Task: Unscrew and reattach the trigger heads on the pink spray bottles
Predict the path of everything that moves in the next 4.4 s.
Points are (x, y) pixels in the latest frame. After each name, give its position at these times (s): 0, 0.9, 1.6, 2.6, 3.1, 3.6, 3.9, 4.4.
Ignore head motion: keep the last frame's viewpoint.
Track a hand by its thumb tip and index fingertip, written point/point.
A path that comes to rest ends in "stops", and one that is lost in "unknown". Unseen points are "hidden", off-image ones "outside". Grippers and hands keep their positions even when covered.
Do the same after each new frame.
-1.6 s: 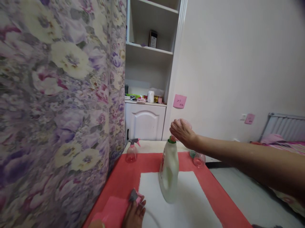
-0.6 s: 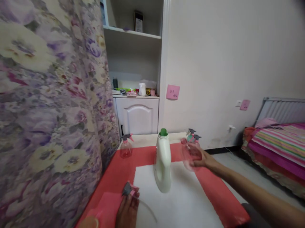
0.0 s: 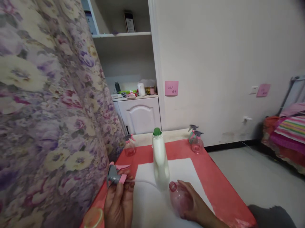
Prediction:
clear pink spray bottle body: (181, 198) (188, 201) (189, 207) (194, 216) (191, 216) (193, 214) stops
grey and pink trigger head: (115, 175) (176, 177) (179, 179) (179, 179) (175, 181) (179, 179) stops
left hand: (123, 181)/(118, 172) (184, 185)/(178, 177) (189, 189)/(184, 183) (185, 188)/(183, 181) (182, 188)/(179, 184) (185, 188)/(183, 182) (182, 187)/(182, 180) (184, 187)/(182, 183)
right hand: (184, 218)/(178, 182) (189, 219)/(186, 183) (190, 226)/(185, 186) (202, 209)/(189, 206) (196, 203)/(185, 207) (198, 197)/(187, 211) (195, 198)/(185, 206) (198, 205)/(187, 200)

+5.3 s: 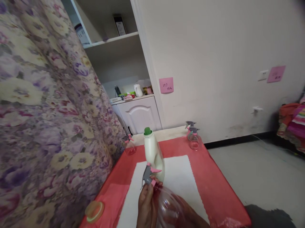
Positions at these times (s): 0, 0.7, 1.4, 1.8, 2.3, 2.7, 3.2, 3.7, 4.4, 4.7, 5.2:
clear pink spray bottle body: (168, 206) (172, 205) (172, 201) (174, 204) (174, 204) (171, 203) (172, 201) (177, 208) (177, 209) (174, 207) (175, 204)
grey and pink trigger head: (149, 175) (148, 176) (146, 178) (148, 181) (149, 181) (146, 182) (146, 180) (152, 180) (153, 179) (151, 178) (150, 175)
left hand: (152, 184)/(155, 180) (152, 184)/(155, 179) (152, 182)/(153, 178) (156, 186)/(157, 181) (155, 185)/(157, 180) (153, 185)/(154, 180) (154, 183)/(154, 178) (158, 185)/(161, 181) (159, 184)/(161, 180) (153, 183)/(157, 177) (154, 185)/(156, 180)
right hand: (181, 209)/(171, 197) (174, 221)/(177, 193) (176, 213)/(177, 193) (185, 189)/(175, 207) (185, 195)/(176, 207) (177, 202)/(175, 191) (173, 222)/(181, 190) (184, 192)/(175, 216) (183, 194)/(174, 218) (180, 200)/(174, 204) (173, 224)/(182, 192)

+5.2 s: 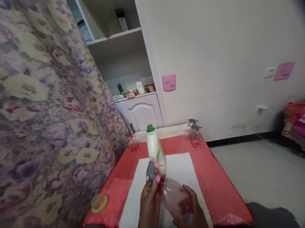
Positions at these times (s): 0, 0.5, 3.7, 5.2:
clear pink spray bottle body: (177, 199) (178, 203) (179, 206) hidden
grey and pink trigger head: (152, 171) (155, 173) (158, 182) hidden
left hand: (156, 180)/(158, 175) (158, 183)/(161, 178) (164, 187)/(168, 182) unknown
right hand: (174, 218)/(184, 188) (183, 198)/(175, 200) (184, 191)/(174, 205) unknown

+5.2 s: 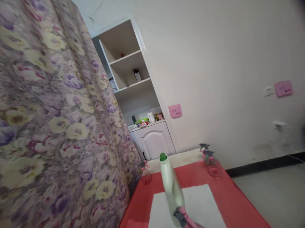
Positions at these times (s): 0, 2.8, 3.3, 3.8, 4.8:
clear pink spray bottle body: (213, 167) (213, 167) (215, 168) (217, 169) outside
grey and pink trigger head: (209, 154) (209, 154) (212, 153) (215, 153) (203, 193)

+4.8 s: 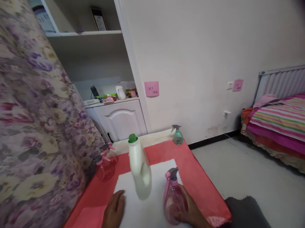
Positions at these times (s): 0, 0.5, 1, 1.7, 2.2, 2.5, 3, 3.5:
clear pink spray bottle body: (174, 204) (173, 222) (174, 227) outside outside stops
grey and pink trigger head: (172, 175) (163, 191) (162, 201) (161, 204) (162, 201) (162, 197) (160, 197) (158, 199)
left hand: (124, 197)/(124, 193) (161, 205)/(164, 193) (166, 210)/(167, 202) (163, 208)/(163, 196) (164, 212)/(164, 198) (165, 212)/(163, 201) (167, 210)/(164, 203) (167, 208)/(164, 200)
right hand: (175, 216)/(173, 186) outside/(163, 207) outside/(163, 202) outside/(160, 210) outside/(160, 209) outside/(162, 207) outside/(163, 204) outside/(164, 204)

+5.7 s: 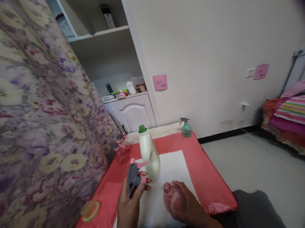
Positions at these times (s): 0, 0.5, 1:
grey and pink trigger head: (134, 175) (133, 178) (98, 183)
left hand: (141, 182)/(136, 173) (138, 185)/(136, 173) (108, 188)/(103, 185)

